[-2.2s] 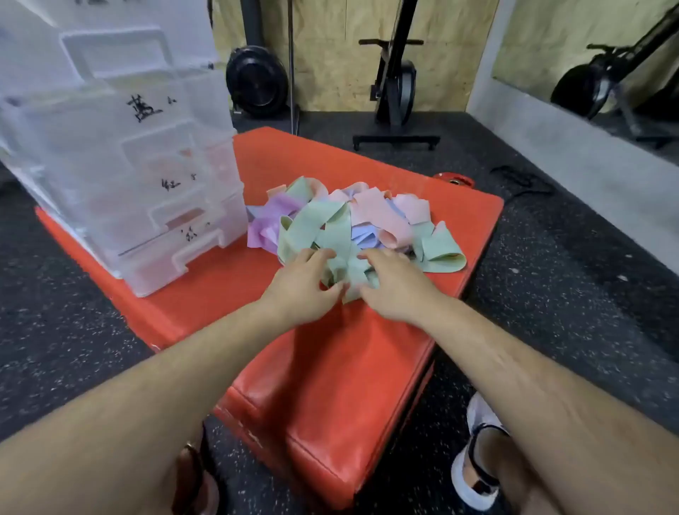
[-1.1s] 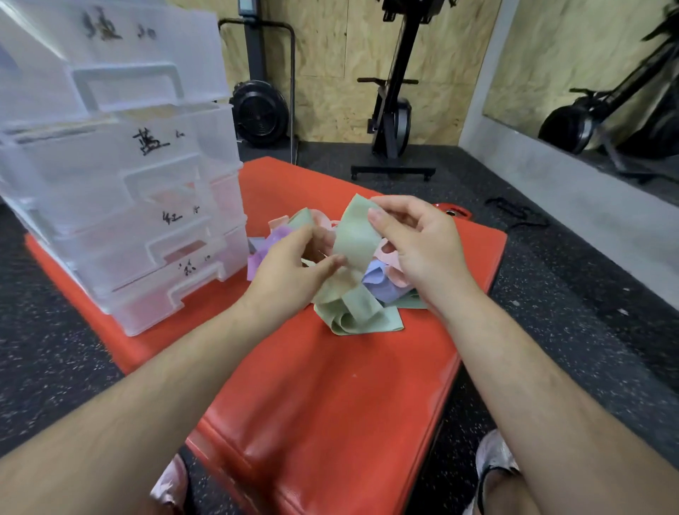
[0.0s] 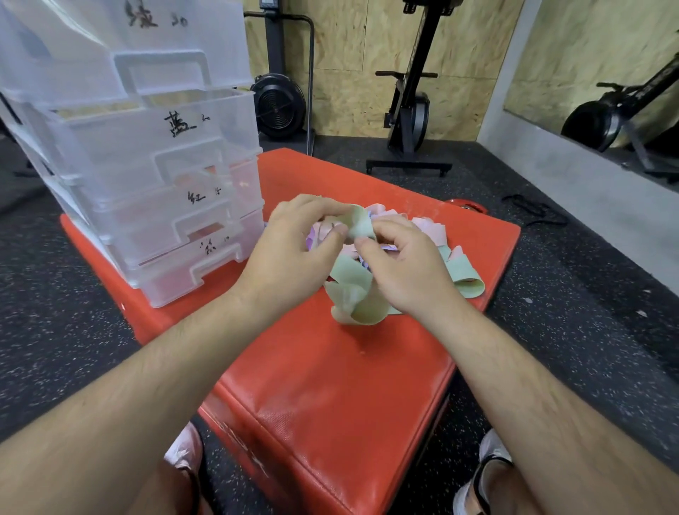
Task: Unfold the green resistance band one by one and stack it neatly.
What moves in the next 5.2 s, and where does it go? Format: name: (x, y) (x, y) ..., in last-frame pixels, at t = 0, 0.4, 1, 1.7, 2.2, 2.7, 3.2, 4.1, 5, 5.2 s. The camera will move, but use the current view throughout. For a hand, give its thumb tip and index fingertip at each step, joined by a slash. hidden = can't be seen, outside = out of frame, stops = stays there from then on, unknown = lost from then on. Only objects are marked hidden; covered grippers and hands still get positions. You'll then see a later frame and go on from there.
green resistance band: (355, 278) (372, 306) (346, 337) (319, 356) (312, 336) (279, 324) (284, 342) (318, 354) stops
left hand: (341, 226)/(356, 214) (357, 235)/(363, 224) (341, 275)/(338, 275) (306, 348)/(312, 308) (292, 314)/(313, 303) (296, 292)/(289, 276) (273, 284)/(279, 268) (267, 333)/(266, 324) (261, 335)/(263, 324) (261, 335)/(263, 324)
right hand: (361, 238)/(360, 256) (369, 229)/(362, 229) (356, 268)/(358, 257) (330, 364)/(326, 345) (311, 332)/(309, 295) (299, 316)/(301, 291) (291, 308)/(306, 310) (362, 358)/(362, 334) (369, 318)/(381, 315) (366, 316)/(376, 319)

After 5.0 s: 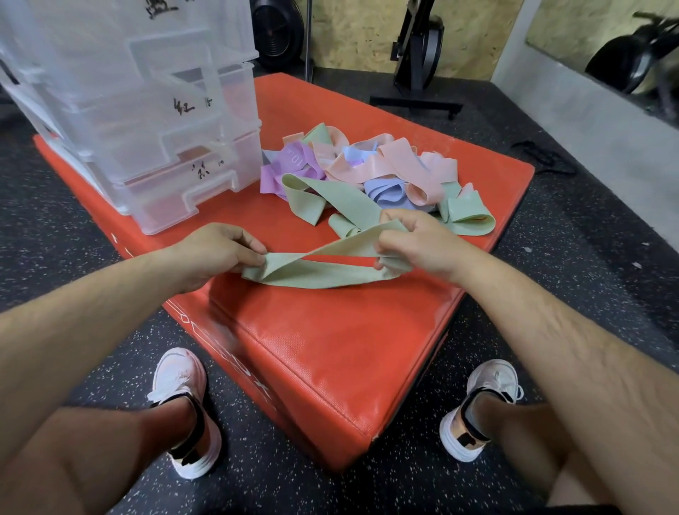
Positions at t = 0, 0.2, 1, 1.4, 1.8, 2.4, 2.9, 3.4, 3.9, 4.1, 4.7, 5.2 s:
green resistance band: (324, 272) (326, 273) (347, 275) (343, 276) (342, 277) (335, 260) stops
green resistance band: (337, 196) (337, 196) (337, 196) (337, 196) (337, 196) (337, 196) (341, 171) (328, 167) (256, 198) (222, 187) (277, 178) (341, 254)
left hand: (261, 264)/(263, 254) (261, 265)/(263, 254) (258, 263)/(257, 254) (259, 263)/(253, 257) (258, 265)/(250, 263) (318, 228)/(321, 222) (369, 232)/(360, 210) (319, 173)/(318, 175) (269, 188)/(261, 183) (231, 177)/(220, 175) (227, 179)/(228, 175) (261, 241)/(250, 237)
right hand: (377, 246)/(390, 243) (373, 244)/(384, 248) (416, 285)/(424, 268) (427, 268)/(425, 268) (428, 271)/(427, 274) (364, 220)/(360, 219) (364, 206)/(359, 203) (345, 187)/(331, 176) (280, 211)/(283, 199) (269, 228)/(276, 221) (350, 219)/(358, 205) (417, 267)/(410, 247)

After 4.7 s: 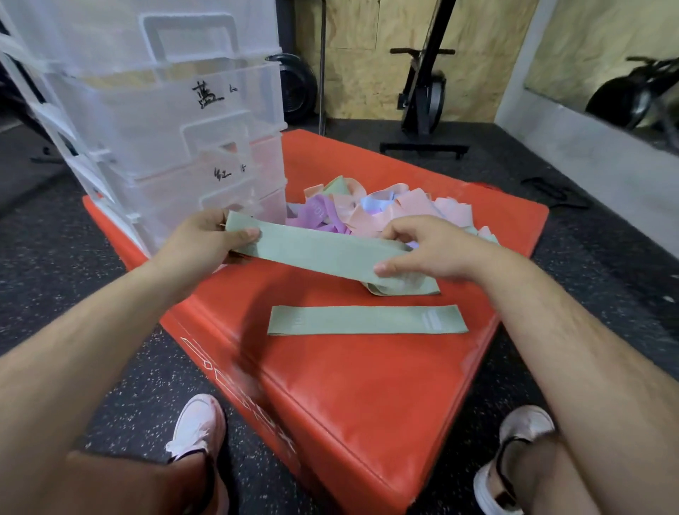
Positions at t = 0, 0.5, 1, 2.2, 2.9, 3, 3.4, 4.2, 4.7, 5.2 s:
green resistance band: (320, 252) (365, 306) (363, 323) (363, 324) (370, 330) (355, 327) stops
green resistance band: (401, 287) (401, 287) (401, 287) (401, 287) (401, 287) (401, 287) (381, 266) (349, 270) (361, 259) (352, 253)
left hand: (259, 235)/(259, 232) (289, 292)/(279, 288) (277, 309)/(279, 301) (282, 310)/(284, 307) (295, 340)/(304, 309) (306, 335)/(311, 305) (364, 299)/(359, 266) (332, 259)/(325, 238) (345, 263)/(345, 232) (355, 236)/(351, 204)
right hand: (375, 271)/(382, 257) (442, 315)/(433, 294) (443, 318)/(439, 304) (447, 311)/(444, 299) (436, 335)/(426, 304) (426, 320)/(422, 290) (361, 288)/(359, 281) (345, 286)/(331, 270) (367, 244)/(365, 232) (359, 250)/(343, 246)

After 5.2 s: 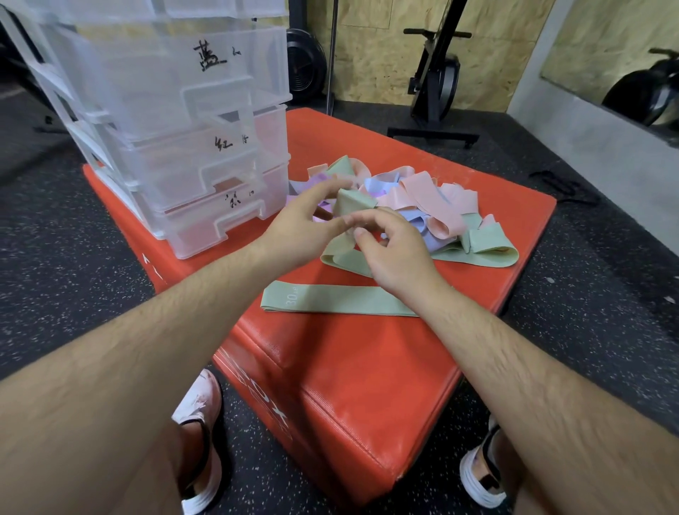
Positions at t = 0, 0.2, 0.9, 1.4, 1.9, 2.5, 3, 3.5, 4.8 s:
green resistance band: (352, 225) (350, 227) (327, 220) (330, 216) (359, 251) (365, 299) (364, 304) (369, 306) (341, 302)
green resistance band: (489, 244) (489, 244) (489, 244) (489, 244) (489, 244) (489, 244) (489, 244) (489, 244) (497, 221)
left hand: (357, 214)/(354, 181) (347, 214)/(353, 187) (325, 201)/(319, 206) (267, 173)/(267, 177) (275, 215)/(274, 215) (283, 284)/(271, 281) (279, 284)/(266, 279) (279, 287)/(271, 287) (464, 257)/(477, 239)
right hand: (361, 229)/(344, 224) (363, 230)/(348, 230) (335, 229)/(335, 231) (381, 239)/(387, 237) (428, 243)/(426, 248) (445, 292)/(451, 283) (440, 295)/(456, 282) (449, 299)/(451, 293) (532, 247)/(525, 209)

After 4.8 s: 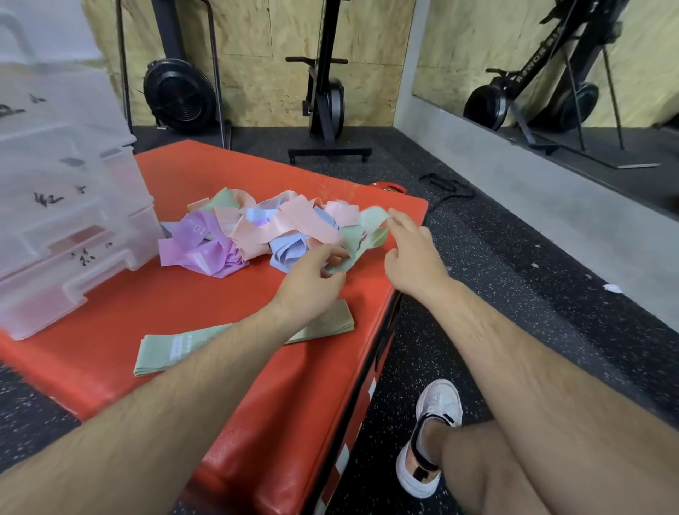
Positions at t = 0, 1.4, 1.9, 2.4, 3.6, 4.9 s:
green resistance band: (363, 234) (212, 289) (177, 343) (150, 342) (203, 317) (212, 372)
left hand: (339, 273)/(349, 254) (222, 224)/(224, 222) (193, 264)/(187, 268) (190, 290)/(182, 279) (141, 293)/(131, 289) (140, 352)/(149, 332)
right hand: (398, 251)/(388, 219) (252, 233)/(262, 216) (207, 281)/(199, 281) (191, 300)/(192, 302) (326, 289)/(328, 280) (332, 314)/(330, 313)

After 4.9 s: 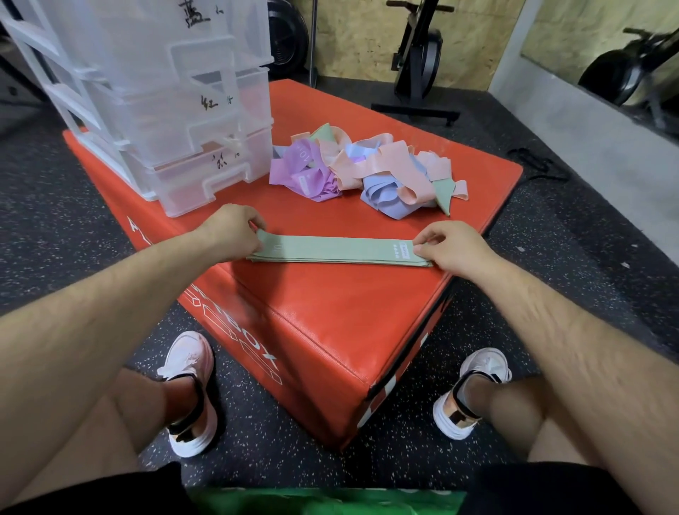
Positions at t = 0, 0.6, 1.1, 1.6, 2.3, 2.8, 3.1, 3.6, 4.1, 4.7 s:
green resistance band: (339, 248) (351, 226) stops
green resistance band: (443, 193) (443, 193) (443, 193) (464, 137) (393, 184) (373, 172) (384, 156) (385, 159) (345, 207) (340, 215)
left hand: (256, 244)/(263, 231) (320, 217)/(322, 203) (427, 226)/(438, 212) (432, 205)/(433, 192) (379, 166)/(383, 169) (325, 152)/(332, 152) (337, 157)/(349, 154) (331, 151)/(335, 152) (290, 192)/(300, 178) (278, 200)/(288, 182)
right hand: (415, 249)/(414, 247) (420, 220)/(416, 228) (433, 223)/(428, 217) (483, 142)/(478, 128) (388, 184)/(391, 170) (429, 196)/(428, 193) (453, 164)/(445, 156) (437, 163)/(435, 160) (417, 187)/(419, 187) (415, 199)/(413, 187)

